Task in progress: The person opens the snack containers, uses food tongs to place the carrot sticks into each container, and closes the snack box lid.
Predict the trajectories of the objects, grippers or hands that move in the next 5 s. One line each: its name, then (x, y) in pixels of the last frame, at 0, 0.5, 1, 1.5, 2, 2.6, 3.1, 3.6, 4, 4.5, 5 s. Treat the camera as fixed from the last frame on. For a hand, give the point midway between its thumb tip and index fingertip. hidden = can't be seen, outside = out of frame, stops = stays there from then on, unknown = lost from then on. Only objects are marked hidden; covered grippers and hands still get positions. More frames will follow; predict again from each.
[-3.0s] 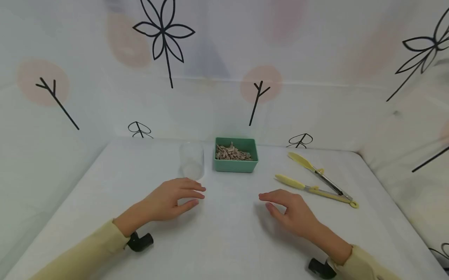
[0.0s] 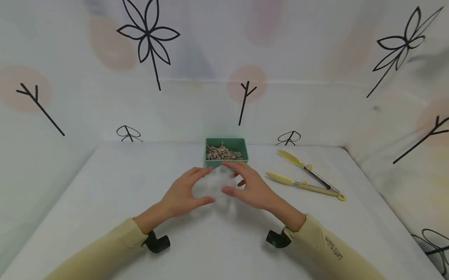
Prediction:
clear round jar lid: (227, 179) (226, 178) (226, 180) (228, 183) (228, 181) (228, 183) (228, 186) (229, 185) (230, 185) (235, 185) (255, 196)
left hand: (219, 184) (221, 186) (220, 189) (220, 191) (221, 189) (220, 192) (220, 194) (220, 193) (220, 194) (217, 191) (210, 184)
right hand: (228, 176) (228, 175) (228, 179) (229, 185) (231, 177) (232, 179) (232, 183) (233, 182) (232, 180) (239, 182) (257, 192)

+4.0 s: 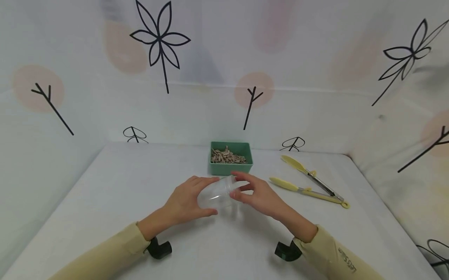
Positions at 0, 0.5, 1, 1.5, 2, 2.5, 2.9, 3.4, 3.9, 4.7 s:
clear plastic jar: (215, 194) (213, 194) (211, 188) (205, 189) (203, 188) stops
clear round jar lid: (234, 188) (240, 188) (259, 200) (272, 206) stops
yellow food tongs: (314, 184) (314, 184) (314, 184) (314, 184) (314, 184) (314, 184) (314, 184) (313, 184) (312, 183) (310, 176)
left hand: (224, 196) (222, 194) (215, 187) (211, 186) (209, 187) (209, 180) stops
right hand: (237, 183) (244, 185) (261, 196) (272, 206) (274, 206) (306, 179) (318, 174) (318, 183) (316, 183) (314, 179)

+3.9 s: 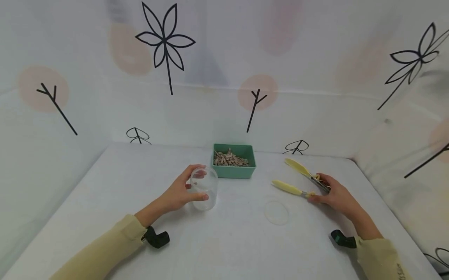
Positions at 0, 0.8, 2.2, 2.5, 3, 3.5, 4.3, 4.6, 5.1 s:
clear plastic jar: (204, 189) (204, 188) (206, 186) (206, 184) (207, 178) stops
yellow food tongs: (316, 187) (315, 179) (268, 157) (262, 156) (263, 158) (266, 156) (261, 146) (253, 155) (251, 161)
bunch of brown snack sticks: hidden hidden hidden hidden hidden (232, 152) (226, 140) (213, 148) (212, 158)
left hand: (213, 181) (212, 182) (213, 180) (214, 178) (215, 172) stops
right hand: (320, 187) (318, 183) (276, 159) (268, 158) (270, 160) (274, 159) (273, 150) (264, 156) (260, 163)

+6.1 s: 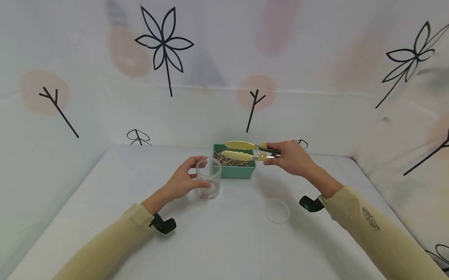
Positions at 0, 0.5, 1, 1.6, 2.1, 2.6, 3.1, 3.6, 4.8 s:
yellow food tongs: (260, 152) (264, 156) (257, 155) (257, 156) (261, 153) (260, 147) (260, 142) (250, 157) (248, 160)
bunch of brown snack sticks: hidden hidden hidden (225, 156) (228, 151) (227, 146) (222, 139) (208, 156) (209, 190)
right hand: (272, 155) (273, 157) (266, 155) (265, 156) (270, 154) (270, 149) (271, 144) (261, 157) (259, 161)

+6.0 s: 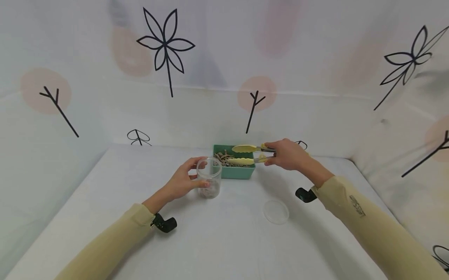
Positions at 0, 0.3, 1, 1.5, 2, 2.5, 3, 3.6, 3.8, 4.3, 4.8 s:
yellow food tongs: (262, 155) (260, 155) (256, 156) (259, 154) (256, 156) (257, 157) (262, 153) (261, 149) (262, 147) (262, 143) (248, 148)
bunch of brown snack sticks: hidden hidden hidden hidden hidden (231, 160) (234, 154) (233, 148) (233, 145) (232, 140) (214, 146)
right hand: (271, 155) (268, 155) (263, 156) (269, 156) (266, 158) (265, 159) (271, 154) (270, 151) (270, 149) (271, 145) (258, 150)

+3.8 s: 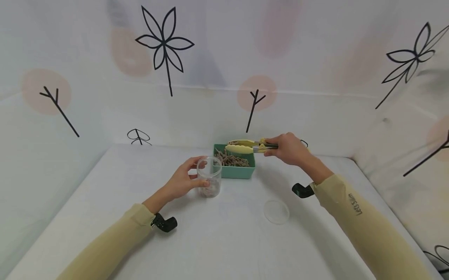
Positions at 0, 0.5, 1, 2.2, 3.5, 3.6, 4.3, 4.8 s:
yellow food tongs: (262, 146) (262, 142) (248, 147) (247, 156) (251, 157) (251, 157) (255, 155) (250, 158)
bunch of brown snack sticks: (233, 145) (232, 139) (214, 146) (211, 188) hidden hidden hidden hidden
right hand: (270, 149) (271, 144) (258, 149) (257, 157) (257, 159) (256, 161) (263, 159) (254, 160)

